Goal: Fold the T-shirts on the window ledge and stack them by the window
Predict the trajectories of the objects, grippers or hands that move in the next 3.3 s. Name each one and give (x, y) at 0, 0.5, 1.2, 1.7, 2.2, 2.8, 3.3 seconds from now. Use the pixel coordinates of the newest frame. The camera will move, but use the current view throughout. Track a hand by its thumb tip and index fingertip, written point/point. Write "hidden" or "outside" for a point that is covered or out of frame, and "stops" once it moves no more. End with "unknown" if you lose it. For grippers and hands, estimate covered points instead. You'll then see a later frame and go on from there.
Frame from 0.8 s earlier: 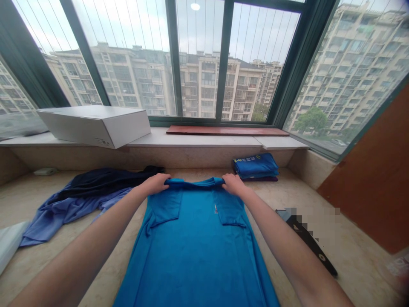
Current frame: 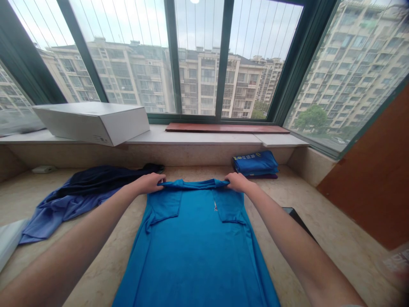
bright blue T-shirt: (196, 243) (196, 228) (198, 249) (197, 249) (199, 245) stops
left hand: (164, 187)/(164, 185) (166, 158)/(166, 159) (160, 219)/(163, 214) (175, 213)/(177, 197) (174, 238)/(187, 204) (178, 208)/(179, 191) (167, 190)/(171, 184)
right hand: (226, 187)/(226, 185) (229, 165)/(228, 163) (236, 230)/(236, 223) (239, 240)/(235, 237) (229, 262)/(221, 253) (228, 258)/(226, 258) (235, 190)/(232, 187)

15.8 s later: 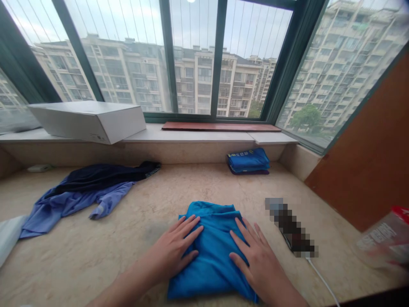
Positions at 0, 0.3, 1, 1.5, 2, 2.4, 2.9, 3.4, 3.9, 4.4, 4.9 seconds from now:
bright blue T-shirt: (211, 252) (214, 253) (211, 275) (213, 240) (214, 241) (211, 242) (217, 252) (212, 255) (217, 251) (215, 253) (209, 245)
right hand: (233, 257)/(227, 235) outside/(229, 284) (256, 296)/(245, 289) (236, 227)/(236, 217) (228, 274)/(225, 240) (231, 248)/(231, 227) (226, 240)/(228, 217) (220, 249)/(224, 223) (244, 237)/(247, 218) (234, 245)/(226, 231) (260, 266)/(251, 266)

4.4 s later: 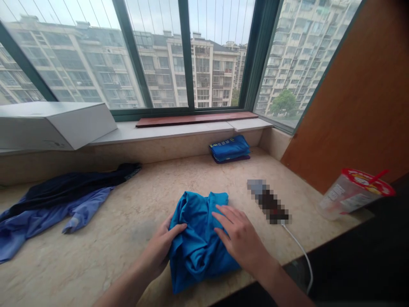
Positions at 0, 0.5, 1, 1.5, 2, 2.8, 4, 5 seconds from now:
bright blue T-shirt: (201, 239) (196, 232) (189, 229) (190, 226) (190, 228) (170, 225) (174, 224) (177, 225)
left hand: (189, 222)/(186, 208) (180, 214)/(179, 204) (177, 212)/(174, 203) (177, 211)/(174, 203) (180, 208)/(178, 202) (164, 205)/(161, 199) (165, 208)/(163, 203) (167, 209)/(166, 203)
right hand: (218, 227)/(211, 217) (242, 240)/(234, 242) (293, 215)/(282, 208) (288, 216)/(277, 212) (311, 208)/(301, 215) (246, 207)/(242, 209) (290, 212)/(281, 217) (274, 209)/(267, 209)

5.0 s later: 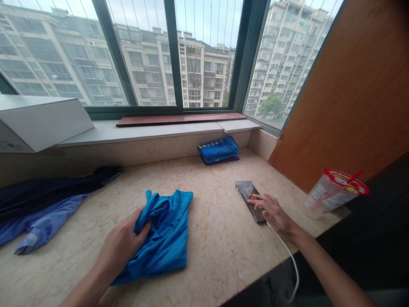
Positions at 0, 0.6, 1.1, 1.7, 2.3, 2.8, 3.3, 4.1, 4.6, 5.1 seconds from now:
bright blue T-shirt: (160, 235) (157, 238) (154, 243) (163, 269) (158, 275) (161, 282) (162, 277) (165, 281) (161, 274) outside
left hand: (148, 219)/(148, 211) (148, 219)/(148, 204) (142, 221)/(140, 198) (137, 302)/(154, 267) outside (134, 278)/(148, 255) (112, 285)/(117, 285) outside/(143, 275) (149, 300)/(160, 271) outside/(107, 306)
right hand: (262, 213)/(255, 212) (268, 209)/(262, 207) (175, 264)/(172, 256) (181, 285)/(171, 269) (179, 236)/(174, 231) outside/(133, 306) outside (191, 291)/(186, 268) (186, 233)/(184, 229) outside

